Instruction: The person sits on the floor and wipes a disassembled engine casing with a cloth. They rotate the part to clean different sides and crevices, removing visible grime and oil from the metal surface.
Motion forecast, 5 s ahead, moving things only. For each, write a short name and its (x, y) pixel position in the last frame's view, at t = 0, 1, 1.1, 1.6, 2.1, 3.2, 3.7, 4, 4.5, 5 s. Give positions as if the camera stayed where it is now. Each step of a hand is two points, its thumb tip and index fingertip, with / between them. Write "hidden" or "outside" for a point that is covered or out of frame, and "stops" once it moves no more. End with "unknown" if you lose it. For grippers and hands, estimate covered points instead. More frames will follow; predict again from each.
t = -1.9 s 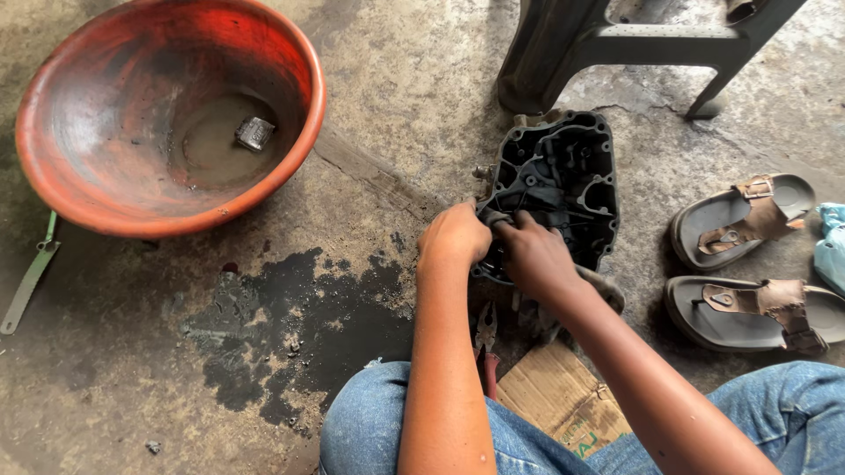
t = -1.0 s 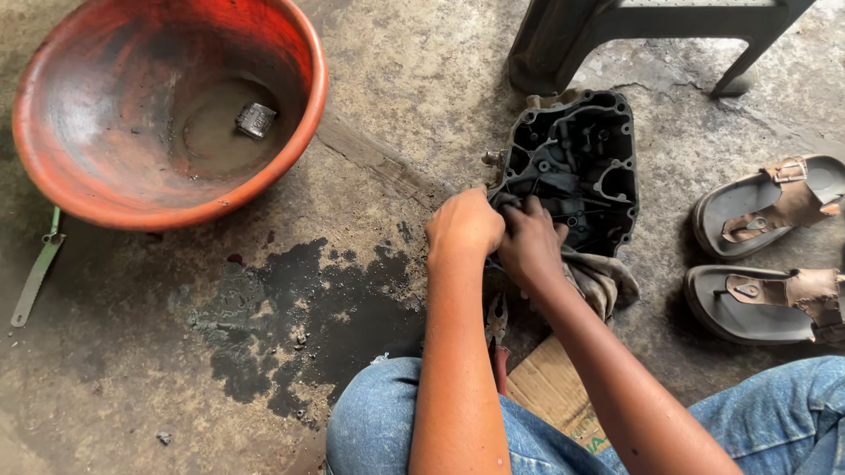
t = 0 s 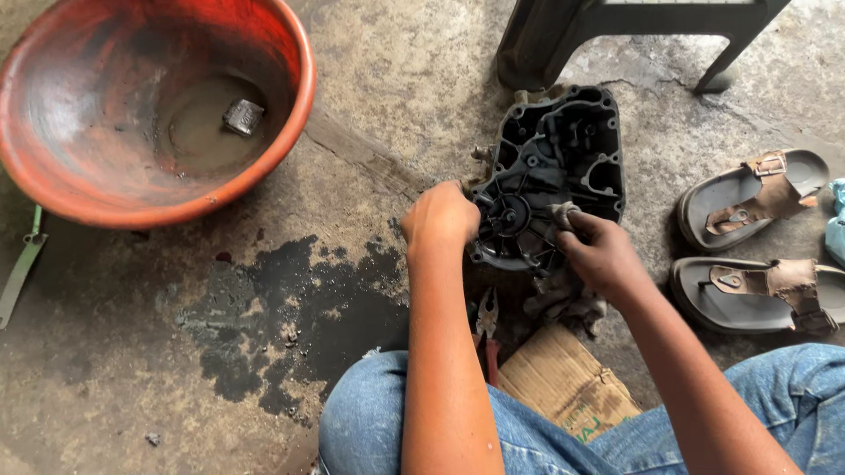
dirty grey cloth: (568, 293) (539, 281) (539, 283) (549, 270) (577, 262) (581, 259) (584, 256) (570, 291) (586, 264) (587, 262)
left hand: (453, 219)/(456, 196) (464, 216)/(463, 206) (464, 214)/(462, 209) (460, 210)/(458, 205) (464, 209)/(458, 205) (465, 208)/(464, 199) (466, 212)/(466, 201) (467, 210)/(468, 198) (459, 212)/(462, 205) (462, 213)/(460, 212)
right hand: (558, 231)/(558, 208) (502, 225)/(486, 194) (511, 231)/(486, 201) (531, 202)/(523, 177) (496, 240)/(487, 214) (523, 248)/(497, 239) (516, 238)/(493, 235) (534, 256)/(504, 237) (518, 261)/(501, 248) (529, 265)/(507, 253)

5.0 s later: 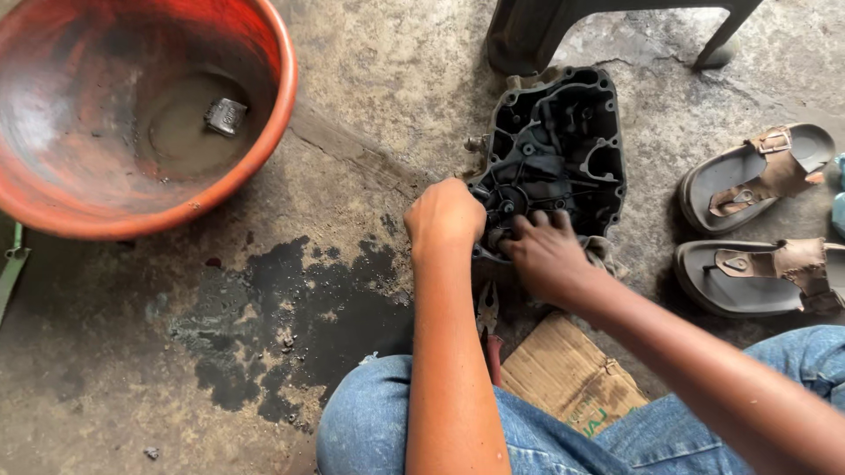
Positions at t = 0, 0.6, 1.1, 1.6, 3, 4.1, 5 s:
dark metal engine casing: (551, 165) (550, 165) (565, 165) (565, 165) (556, 165) (552, 166) (571, 164)
dirty grey cloth: (595, 259) (581, 284) (599, 250) (706, 225) (602, 266) (577, 284) (616, 262)
left hand: (462, 212)/(460, 211) (465, 208)/(462, 208) (460, 163)/(453, 160) (657, 218)/(641, 218) (480, 194)/(459, 194) (480, 208)/(471, 204) (490, 208)/(479, 207)
right hand: (534, 263)/(510, 251) (541, 266)/(507, 251) (622, 251)/(601, 231) (821, 175)/(755, 169) (493, 267)/(510, 260) (530, 247)/(532, 236) (509, 280)/(534, 258)

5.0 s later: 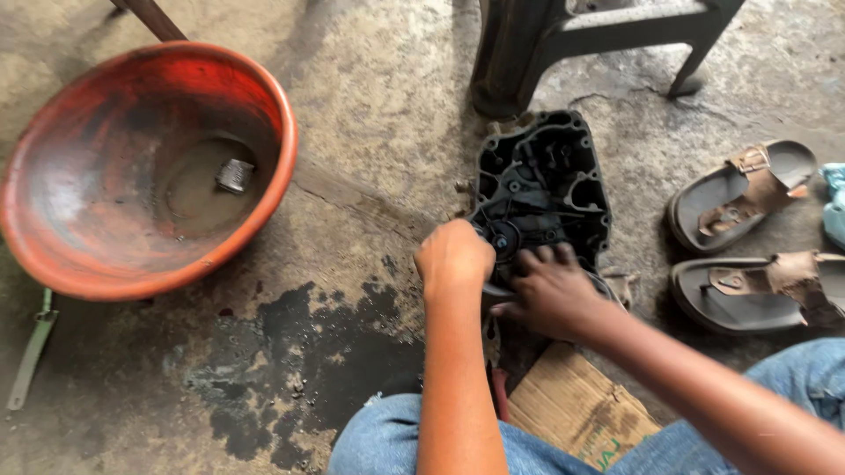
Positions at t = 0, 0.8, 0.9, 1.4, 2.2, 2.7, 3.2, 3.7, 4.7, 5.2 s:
dark metal engine casing: (539, 205) (531, 204) (530, 206) (525, 205) (536, 187) (536, 187) (536, 187) (546, 204) (530, 211) (530, 210)
dirty grey cloth: (601, 290) (598, 293) (600, 294) (595, 294) (610, 257) (630, 232) (580, 301) (594, 292) (580, 287) (586, 292)
left hand: (474, 248)/(464, 248) (478, 247)/(466, 247) (473, 246)/(462, 246) (471, 247)/(461, 247) (600, 219)/(586, 224) (615, 222)/(607, 200) (503, 192)/(485, 187) (460, 244)/(438, 227) (468, 245)/(452, 237) (470, 242)/(453, 233)
right hand: (500, 316)/(523, 292) (485, 309)/(510, 287) (490, 312)/(504, 285) (483, 308)/(502, 276) (693, 212)/(664, 216) (669, 203)/(647, 200) (600, 259)/(590, 247) (509, 293)/(507, 286) (494, 313)/(516, 287) (484, 316)/(506, 290)

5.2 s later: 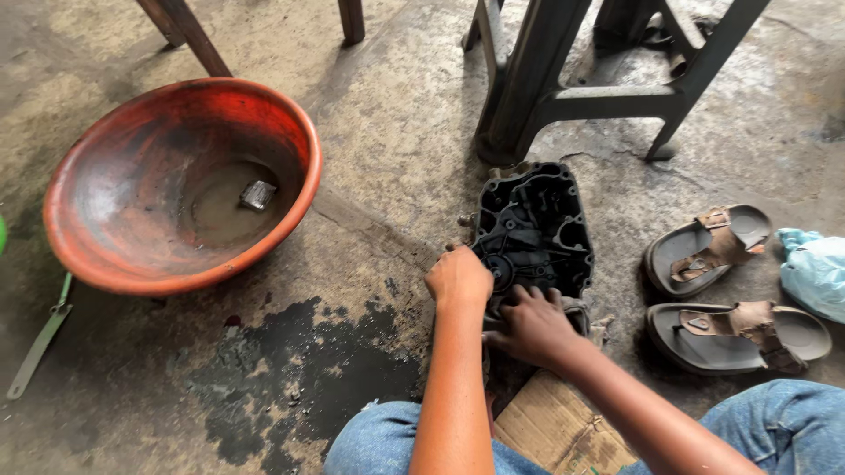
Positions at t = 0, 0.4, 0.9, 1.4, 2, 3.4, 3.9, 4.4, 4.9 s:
dark metal engine casing: (529, 240) (530, 245) (519, 240) (520, 239) (524, 237) (550, 273) stops
dirty grey cloth: (576, 321) (584, 327) (538, 337) (534, 335) (536, 342) (603, 409) (649, 414) (641, 395) (639, 372)
left hand: (474, 269)/(458, 261) (440, 236)/(433, 262) (457, 243)/(441, 259) (470, 253)/(455, 265) (476, 255)/(458, 269) (504, 244)/(490, 238) (642, 378)/(629, 377) (609, 341)/(602, 347) (513, 322)/(472, 313)
right hand: (484, 338)/(504, 316) (493, 336)/(504, 318) (499, 311)/(509, 287) (526, 285)/(530, 273) (526, 286)/(526, 270) (605, 380)/(604, 365) (666, 377)/(645, 373) (669, 368)/(625, 373) (663, 353)/(654, 343)

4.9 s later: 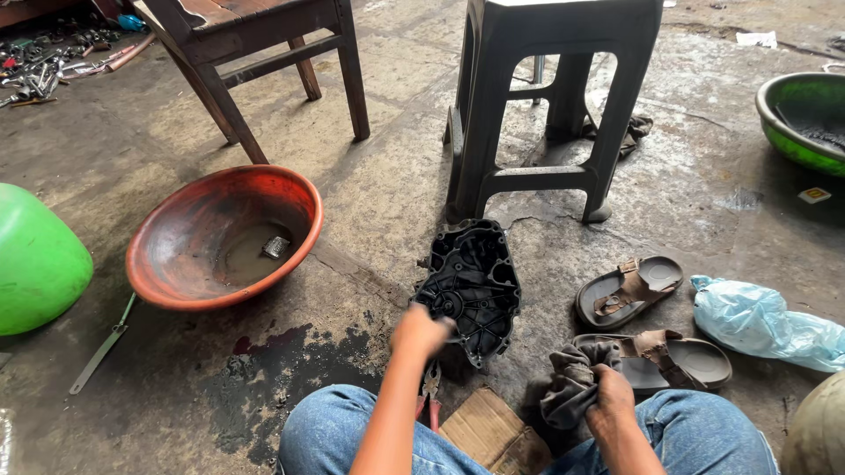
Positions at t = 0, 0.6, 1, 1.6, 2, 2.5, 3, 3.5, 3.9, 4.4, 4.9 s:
dark metal engine casing: (469, 290) (470, 287) (466, 288) (471, 286) (465, 283) (474, 292) (470, 288) (474, 279) (479, 256) (481, 279) (505, 325)
dirty grey cloth: (574, 383) (557, 378) (525, 275) (506, 327) (525, 352) (536, 365) (540, 366) (533, 371) (539, 365) (575, 363) (581, 363)
left hand: (453, 323)/(427, 319) (437, 319)/(415, 331) (436, 317)/(416, 335) (429, 316)/(414, 334) (422, 309)/(397, 312) (424, 290)/(396, 280) (426, 289)/(393, 290) (437, 259)/(395, 251) (455, 244)/(441, 228) (462, 305)/(438, 255) (508, 372)/(533, 363)
right hand: (592, 365)/(587, 358) (590, 360)/(584, 359) (514, 317)/(509, 290) (481, 356)/(473, 338) (568, 361)/(555, 350) (589, 368)/(577, 355) (588, 363)/(578, 358) (584, 363)/(570, 353) (590, 363)/(578, 352) (627, 352)/(619, 340) (601, 358)/(591, 339)

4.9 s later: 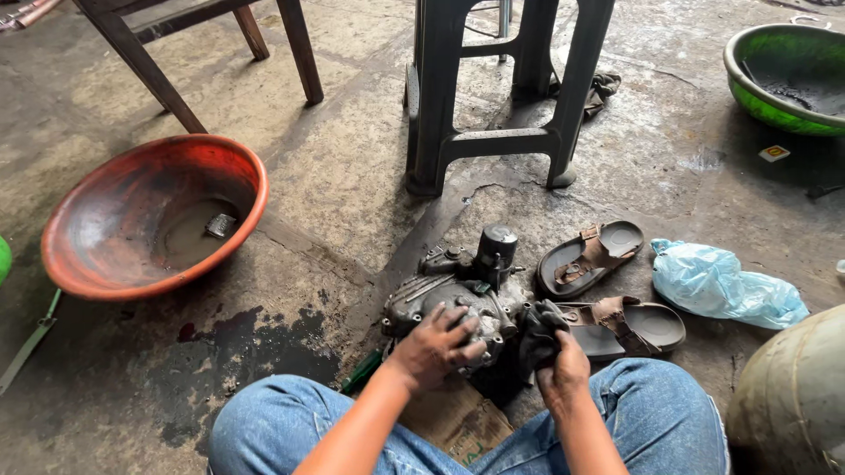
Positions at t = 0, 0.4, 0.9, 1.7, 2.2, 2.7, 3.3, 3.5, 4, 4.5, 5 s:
dark metal engine casing: (458, 301) (458, 299) (439, 300) (439, 300) (439, 300) (439, 300) (439, 300) (439, 300) (447, 297) (451, 274) (443, 263)
dirty grey cloth: (536, 336) (531, 333) (501, 340) (538, 308) (537, 295) (537, 319) (307, 216) (387, 297) (410, 313) (442, 205) (458, 248)
left hand: (459, 349)/(483, 339) (430, 345)/(457, 323) (487, 343)/(491, 311) (523, 333)/(514, 309) (534, 322)/(522, 334) (528, 357)/(524, 322) (324, 238)/(297, 205) (400, 304)/(379, 297) (413, 334)/(412, 323) (449, 234)/(429, 219) (475, 271)/(451, 240)
right hand: (556, 330)/(547, 312) (551, 322)/(544, 303) (534, 318)/(517, 290) (570, 303)/(544, 282) (557, 310)/(540, 305) (539, 281)/(522, 291) (520, 276)/(512, 271) (512, 297)/(519, 268) (520, 292)/(519, 287) (464, 361)/(466, 352) (515, 287)/(522, 284)

